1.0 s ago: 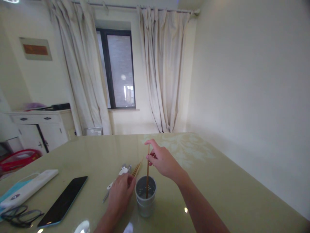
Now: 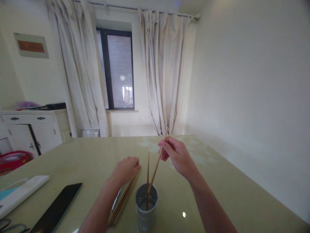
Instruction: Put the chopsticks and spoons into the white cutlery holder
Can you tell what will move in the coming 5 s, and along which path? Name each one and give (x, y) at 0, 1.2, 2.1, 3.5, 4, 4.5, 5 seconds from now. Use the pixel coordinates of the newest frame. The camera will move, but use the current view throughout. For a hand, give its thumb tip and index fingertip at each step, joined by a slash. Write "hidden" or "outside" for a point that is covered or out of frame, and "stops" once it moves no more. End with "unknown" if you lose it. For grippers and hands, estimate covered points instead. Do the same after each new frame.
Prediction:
wooden chopstick: (157, 166) (151, 180) hidden hidden hidden hidden hidden
wooden chopstick: hidden hidden hidden (149, 166) (153, 166) (153, 171) (149, 175)
right hand: (161, 140)/(160, 147) (153, 156)/(158, 171) (160, 147)/(160, 155) (159, 142)/(159, 147) (162, 141)/(161, 147) (157, 147)/(156, 145) (150, 155)/(147, 149)

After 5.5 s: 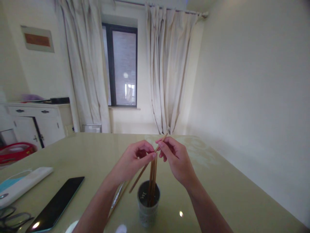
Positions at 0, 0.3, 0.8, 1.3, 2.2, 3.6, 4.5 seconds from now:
wooden chopstick: (148, 164) (161, 162) (156, 177) hidden hidden hidden hidden
wooden chopstick: (120, 196) (120, 196) (126, 188) (156, 163) (158, 167) hidden hidden
white ceramic spoon: hidden (121, 181) hidden hidden (118, 180) (155, 176) (160, 190)
metal spoon: hidden hidden hidden hidden (121, 187) (121, 187) (142, 188)
left hand: (156, 152)/(153, 154) (139, 160)/(137, 165) (131, 179)/(131, 179) (160, 157)/(156, 159) (124, 171)/(127, 169) (138, 155)/(139, 157) (142, 156)/(141, 157)
right hand: (159, 141)/(155, 142) (167, 141)/(166, 145) (157, 157)/(160, 168) (165, 141)/(163, 146) (162, 146)/(161, 139) (160, 164)/(158, 165) (141, 162)/(142, 152)

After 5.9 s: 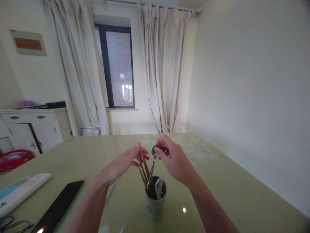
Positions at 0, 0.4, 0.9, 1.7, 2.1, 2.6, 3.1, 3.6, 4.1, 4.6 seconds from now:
white cutlery holder: (155, 199) (155, 199) (155, 199) (155, 199) (155, 199) (155, 199) (155, 199) (155, 199) (153, 198) (162, 190)
white ceramic spoon: (159, 188) (159, 188) (159, 188) (159, 188) (159, 188) (159, 188) (159, 188) (159, 188) (156, 195) (168, 184)
metal spoon: (152, 168) (151, 168) (151, 172) (150, 179) (150, 180) (151, 179) (151, 179) (151, 179) (152, 175) (158, 171)
slim metal spoon: (111, 192) (111, 192) (111, 192) (115, 184) (119, 177) (156, 172) (159, 166) (161, 177) (161, 176) (166, 165)
left hand: (141, 143)/(148, 154) (148, 162)/(149, 148) (148, 169)/(149, 148) (122, 171)/(123, 169) (131, 156)/(130, 158) (154, 145)/(149, 146) (158, 160)/(159, 161) (153, 152)/(153, 146) (143, 180)/(141, 167) (145, 184)/(153, 171)
right hand: (156, 149)/(156, 149) (154, 150)/(153, 151) (151, 154)/(150, 155) (149, 166)/(147, 168) (152, 169)/(149, 169) (149, 157)/(148, 150) (163, 149)/(162, 148) (164, 169)/(165, 165) (153, 191)/(158, 174) (156, 187)/(164, 175)

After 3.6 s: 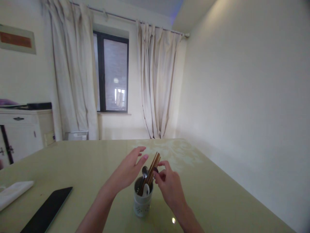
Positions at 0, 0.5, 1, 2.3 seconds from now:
white cutlery holder: (143, 199) (144, 199) (153, 192) (179, 170)
white ceramic spoon: (146, 190) (146, 190) (156, 182) (182, 164)
metal spoon: (144, 179) (144, 178) (149, 175) (176, 156)
slim metal spoon: (152, 178) (152, 178) (157, 168) (183, 154)
left hand: (146, 156)/(146, 151) (135, 184)/(133, 172) (137, 187)/(145, 176) (156, 203)/(154, 202)
right hand: (155, 172)/(156, 168) (145, 193)/(149, 178) (147, 190)/(155, 179) (134, 220)/(133, 196)

